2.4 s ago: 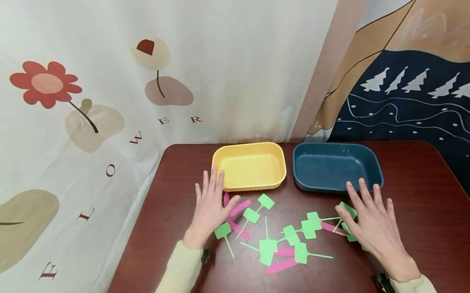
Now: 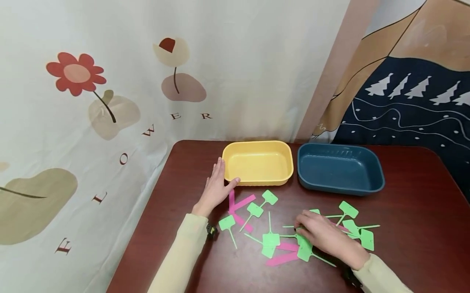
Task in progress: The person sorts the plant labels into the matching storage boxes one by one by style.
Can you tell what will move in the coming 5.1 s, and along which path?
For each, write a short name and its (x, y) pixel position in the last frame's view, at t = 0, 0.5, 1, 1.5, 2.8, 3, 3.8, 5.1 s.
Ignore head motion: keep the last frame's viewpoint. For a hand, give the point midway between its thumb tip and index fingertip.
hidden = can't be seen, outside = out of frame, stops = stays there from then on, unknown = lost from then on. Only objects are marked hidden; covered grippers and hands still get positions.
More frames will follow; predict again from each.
green T-shaped plant label: (303, 240) (301, 190) (279, 169) (274, 171) (276, 174) stops
right hand: (290, 232) (297, 187) (273, 163) (267, 165) (292, 191) (297, 202) (301, 223) (298, 223)

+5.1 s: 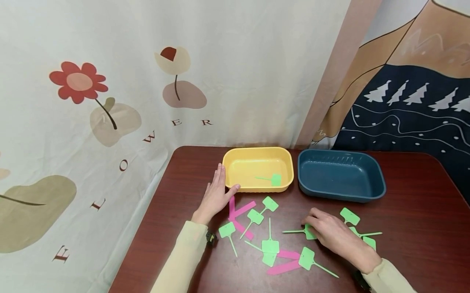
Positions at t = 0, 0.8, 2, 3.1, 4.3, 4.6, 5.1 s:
green T-shaped plant label: (310, 232) (301, 213) (277, 176) (276, 180) stops
right hand: (299, 229) (294, 210) (269, 171) (268, 172) (323, 205) (328, 216) (324, 229)

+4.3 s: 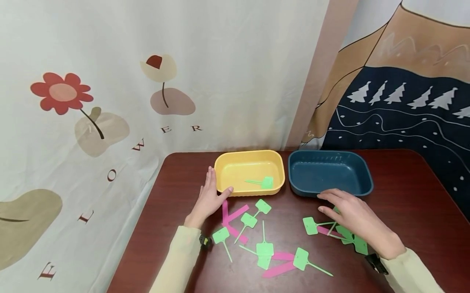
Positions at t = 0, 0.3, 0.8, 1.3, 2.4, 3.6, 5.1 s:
green T-shaped plant label: (310, 225) (310, 225) (310, 225) (309, 226) (300, 214) (263, 182) (250, 180)
right hand: (313, 204) (319, 215) (315, 228) (316, 229) (308, 215) (270, 184) (257, 178)

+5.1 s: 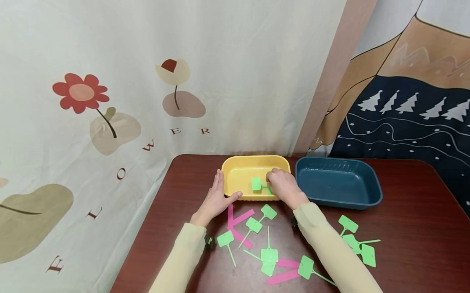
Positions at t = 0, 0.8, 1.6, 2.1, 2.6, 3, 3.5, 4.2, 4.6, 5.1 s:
green T-shaped plant label: (348, 224) (348, 224) (348, 224) (348, 224) (348, 224) (348, 224) (348, 224) (348, 224) (344, 219) (339, 230)
right hand: (263, 182) (280, 187) (319, 207) (339, 227) (340, 248) (339, 251) (341, 251) (336, 240) (332, 240) (330, 237)

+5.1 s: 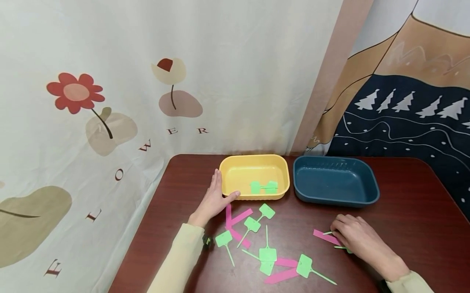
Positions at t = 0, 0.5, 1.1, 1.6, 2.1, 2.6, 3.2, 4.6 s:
green T-shaped plant label: (337, 229) (335, 230) (322, 219) (304, 207) (280, 189) (265, 182) (263, 185) (273, 187)
right hand: (328, 236) (328, 234) (315, 224) (295, 209) (273, 196) (256, 183) (254, 182) (270, 186)

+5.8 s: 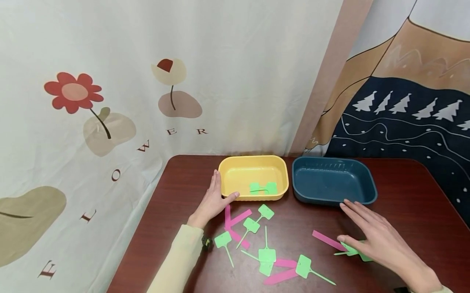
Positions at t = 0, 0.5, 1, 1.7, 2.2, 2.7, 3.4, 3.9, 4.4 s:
green T-shaped plant label: (365, 255) (365, 255) (365, 255) (364, 249) (363, 246) (358, 241) (330, 219) (310, 206) (291, 192)
right hand: (333, 222) (347, 245) (353, 251) (354, 253) (353, 249) (349, 244) (322, 222) (302, 209) (282, 194)

